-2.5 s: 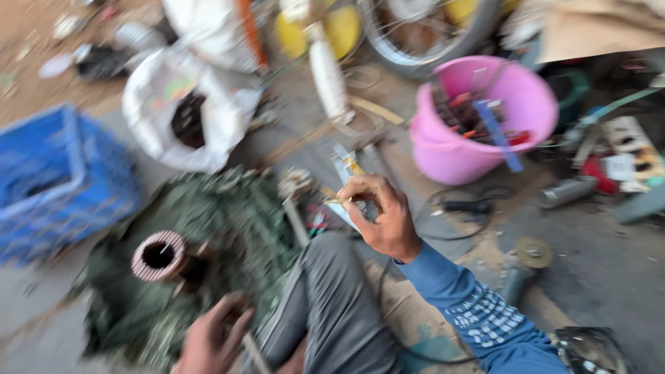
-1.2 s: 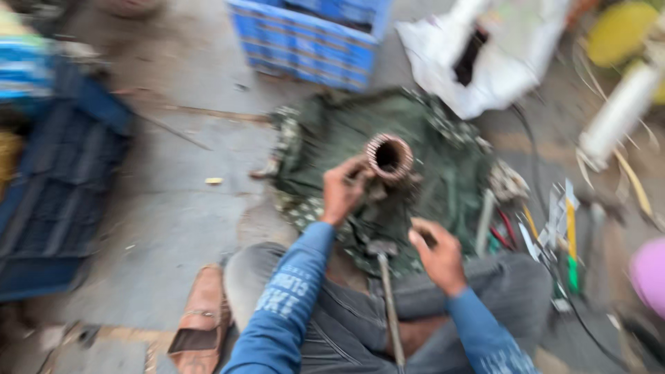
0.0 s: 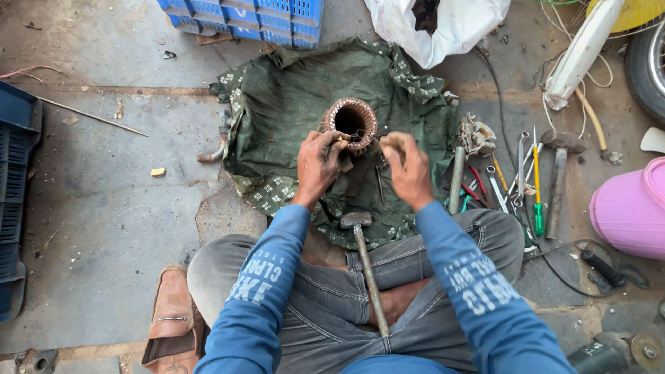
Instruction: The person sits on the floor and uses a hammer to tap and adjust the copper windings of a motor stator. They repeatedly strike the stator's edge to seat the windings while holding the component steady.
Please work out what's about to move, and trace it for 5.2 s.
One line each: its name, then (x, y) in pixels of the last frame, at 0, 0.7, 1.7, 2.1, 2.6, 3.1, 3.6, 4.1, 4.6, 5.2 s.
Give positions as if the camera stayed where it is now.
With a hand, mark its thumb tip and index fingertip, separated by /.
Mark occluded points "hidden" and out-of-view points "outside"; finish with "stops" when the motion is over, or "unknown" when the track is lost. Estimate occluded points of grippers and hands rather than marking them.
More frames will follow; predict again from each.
hammer with metal handle: (367, 267) (367, 267) (370, 262) (386, 243) (396, 194) (394, 180) (388, 180) stops
right hand: (387, 147)/(389, 137) (387, 223)/(389, 212) (359, 254)/(367, 237) (377, 235)/(380, 218) (386, 206)/(391, 175) (386, 195)/(391, 165) (379, 192)/(381, 163) (378, 193)/(377, 162) (383, 191)/(384, 161) (377, 195)/(376, 165)

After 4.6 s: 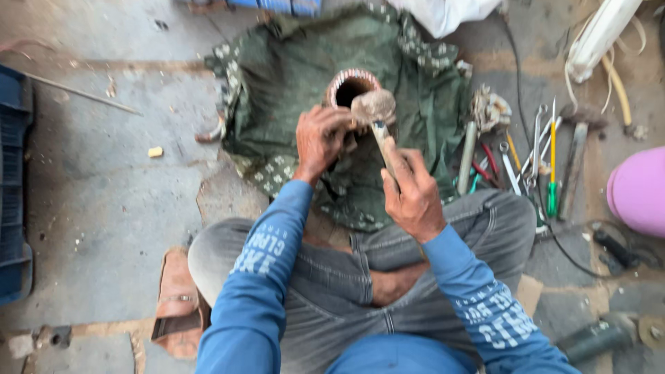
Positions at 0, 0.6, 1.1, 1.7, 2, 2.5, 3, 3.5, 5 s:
hammer with metal handle: (391, 161) (390, 165) (398, 171) (404, 189) (403, 192) (402, 188) (392, 159) stops
small yellow-tipped punch: hidden hidden (355, 120) (346, 111) (346, 111) (350, 119) hidden hidden (348, 123)
left hand: (347, 126)/(351, 118) (352, 126)/(352, 117) (356, 123)/(354, 118) (345, 114)/(344, 101) (346, 114)/(344, 103) (349, 121)/(348, 114) stops
right hand: (386, 171)/(388, 139) (380, 176)/(379, 143) (390, 179)/(399, 146) (395, 196)/(402, 165) (394, 199)/(400, 167) (393, 193)/(400, 162) (385, 173)/(389, 141) (380, 173)/(378, 142) (384, 175)/(389, 145)

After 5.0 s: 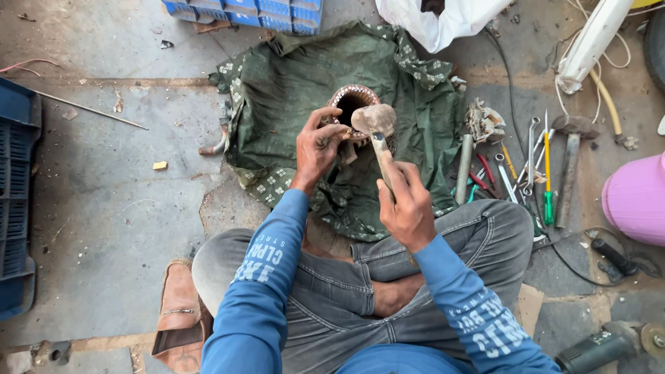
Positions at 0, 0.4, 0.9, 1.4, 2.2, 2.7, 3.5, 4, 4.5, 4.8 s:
hammer with metal handle: (389, 172) (388, 175) (386, 176) (383, 173) (402, 206) (403, 206) (384, 172) (391, 168) (387, 167) (382, 168)
right hand: (382, 184)/(385, 155) (381, 184)/(382, 155) (378, 182)/(381, 156) (376, 182)/(374, 151) (392, 206)/(395, 178) (393, 209)/(397, 179) (375, 181)/(372, 149) (384, 176)/(383, 145) (380, 175)/(380, 146) (375, 176)/(374, 148)

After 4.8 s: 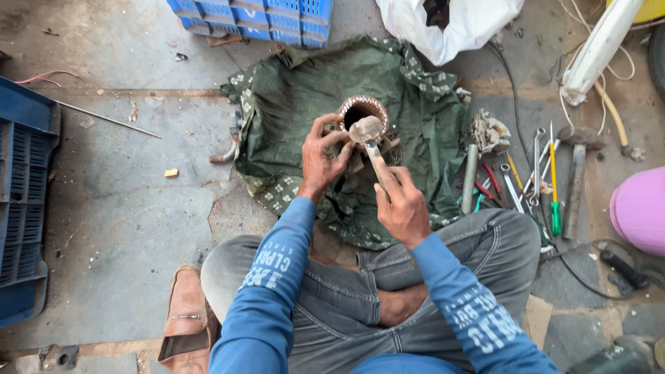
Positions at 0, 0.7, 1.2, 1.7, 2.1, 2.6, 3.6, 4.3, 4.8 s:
hammer with metal handle: (386, 178) (389, 178) (393, 175) (402, 189) (403, 198) (403, 199) (395, 180) (393, 182) (389, 180)
left hand: (353, 144)/(349, 136) (353, 143)/(351, 134) (355, 142)/(354, 133) (353, 135)/(353, 127) (347, 132)/(346, 122) (348, 133)/(347, 124) (349, 138)/(348, 130) stops
right hand: (378, 185)/(378, 158) (381, 185)/(383, 157) (386, 186)/(389, 157) (394, 195)/(399, 166) (393, 202)/(399, 173) (394, 204)/(398, 175) (386, 190)/(391, 158) (384, 190)/(388, 160) (382, 187)/(379, 162)

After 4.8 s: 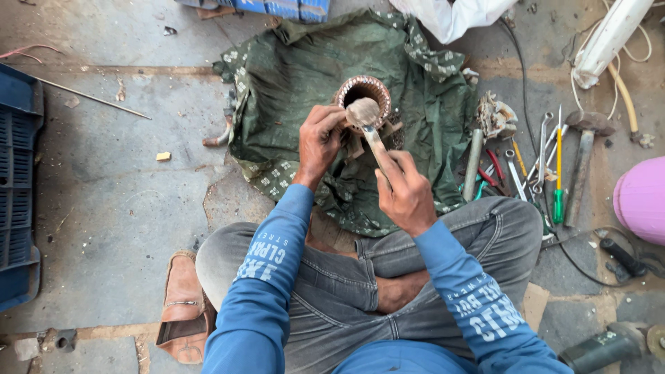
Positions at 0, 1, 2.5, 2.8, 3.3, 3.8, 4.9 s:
hammer with metal handle: (387, 163) (385, 163) (380, 165) (378, 164) (379, 167) (390, 177) (395, 181)
left hand: (342, 123)/(347, 112) (346, 121)/(346, 112) (348, 125)/(346, 113) (351, 124)/(346, 114) (345, 125)/(342, 110) (351, 123)/(347, 114) (345, 108)/(342, 100)
right hand: (379, 171)/(377, 144) (382, 176)/(384, 149) (374, 173)/(373, 144) (374, 173)/(374, 143) (373, 172)/(373, 144) (385, 184)/(389, 153) (387, 187)/(390, 158)

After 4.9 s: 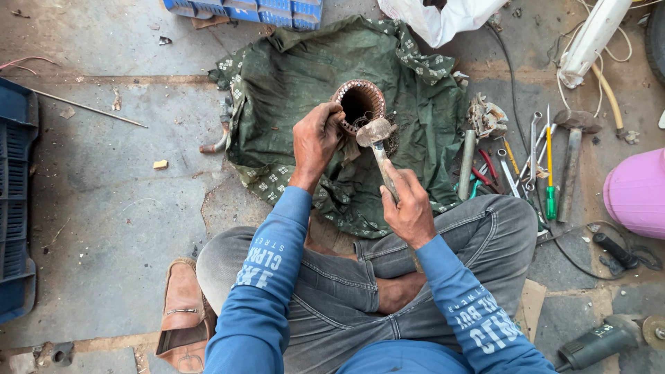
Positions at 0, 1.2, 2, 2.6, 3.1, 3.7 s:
hammer with metal handle: (392, 184) (387, 171) (377, 158) (384, 246) (385, 257) (385, 257)
right hand: (383, 190)/(385, 161) (378, 176)/(381, 144) (376, 170)/(376, 141) (374, 240)/(374, 222) (376, 192)/(394, 159) (355, 138)/(384, 83)

